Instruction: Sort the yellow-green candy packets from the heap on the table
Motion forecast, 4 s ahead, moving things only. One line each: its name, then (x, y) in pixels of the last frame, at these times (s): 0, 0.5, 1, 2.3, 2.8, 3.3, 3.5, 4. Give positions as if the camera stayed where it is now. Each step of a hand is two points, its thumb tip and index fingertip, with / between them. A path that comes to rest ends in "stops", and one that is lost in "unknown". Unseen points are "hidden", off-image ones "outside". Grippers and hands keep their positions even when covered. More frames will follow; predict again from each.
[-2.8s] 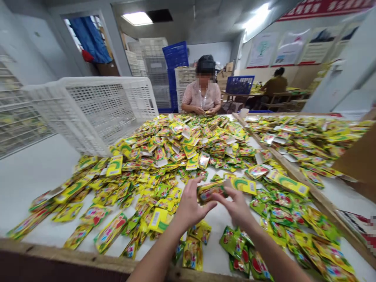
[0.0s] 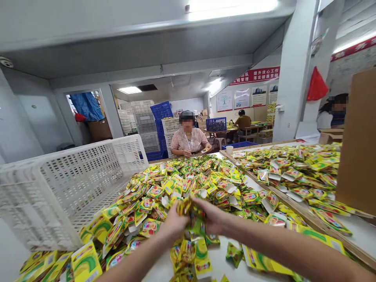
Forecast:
left hand: (190, 217)/(187, 203) (180, 232)/(177, 203) outside (45, 269)/(21, 275) unknown
right hand: (190, 195)/(183, 205) (238, 178)/(235, 174) outside unknown

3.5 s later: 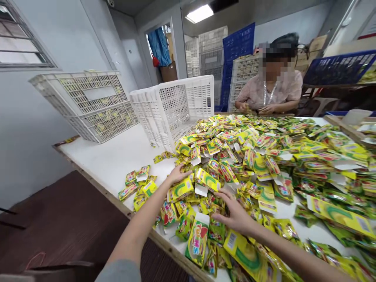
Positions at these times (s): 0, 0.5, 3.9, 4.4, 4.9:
left hand: (189, 171)/(182, 165) (183, 227)/(172, 192) (143, 182)/(135, 172) (173, 189)/(161, 171) (153, 231)/(145, 193)
right hand: (217, 212)/(215, 195) (199, 202)/(195, 178) unknown

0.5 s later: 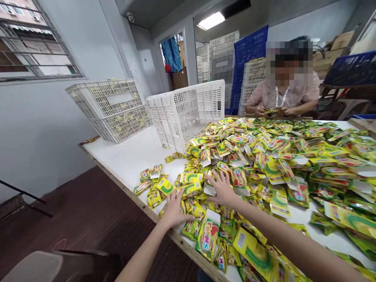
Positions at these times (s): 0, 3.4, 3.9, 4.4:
left hand: (193, 222)/(183, 189) (156, 179)/(149, 169) (183, 186)/(172, 170) (165, 223)/(158, 188)

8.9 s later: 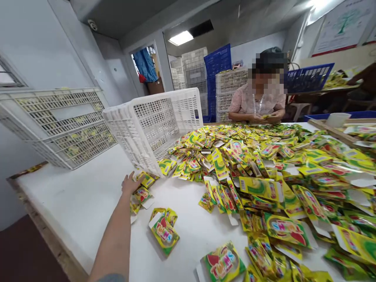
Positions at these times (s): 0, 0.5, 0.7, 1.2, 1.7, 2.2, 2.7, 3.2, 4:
white perforated plastic crate: (154, 128) (154, 128) (154, 128) (148, 124) (139, 120) (148, 126) (167, 123) stops
yellow candy box with green arc: (145, 180) (166, 203) (170, 215) stops
left hand: (145, 175)/(134, 172) (166, 194)/(165, 187) (153, 181)/(154, 179) (154, 192)/(156, 185) (153, 190)/(153, 181) (150, 190)/(150, 183) (150, 191)/(150, 187) (150, 204)/(149, 195) (129, 179)/(123, 177)

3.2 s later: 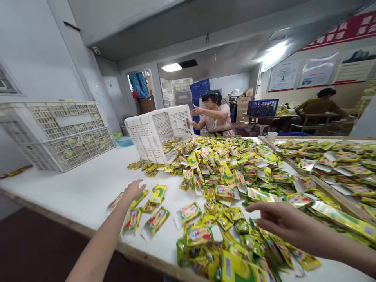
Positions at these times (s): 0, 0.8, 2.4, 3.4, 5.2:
left hand: (144, 187)/(143, 183) (125, 175)/(120, 174) unknown

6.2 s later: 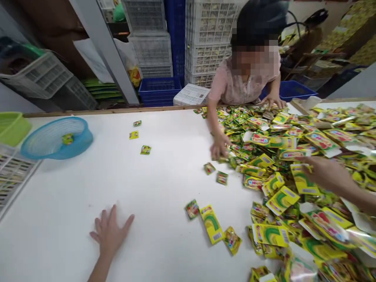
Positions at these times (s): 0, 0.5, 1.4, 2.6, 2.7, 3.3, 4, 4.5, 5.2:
small green candy packet: (146, 150) (145, 150) (175, 148) hidden hidden hidden hidden hidden hidden
left hand: (132, 212)/(118, 205) (132, 206)/(114, 194) (134, 209)/(116, 196) unknown

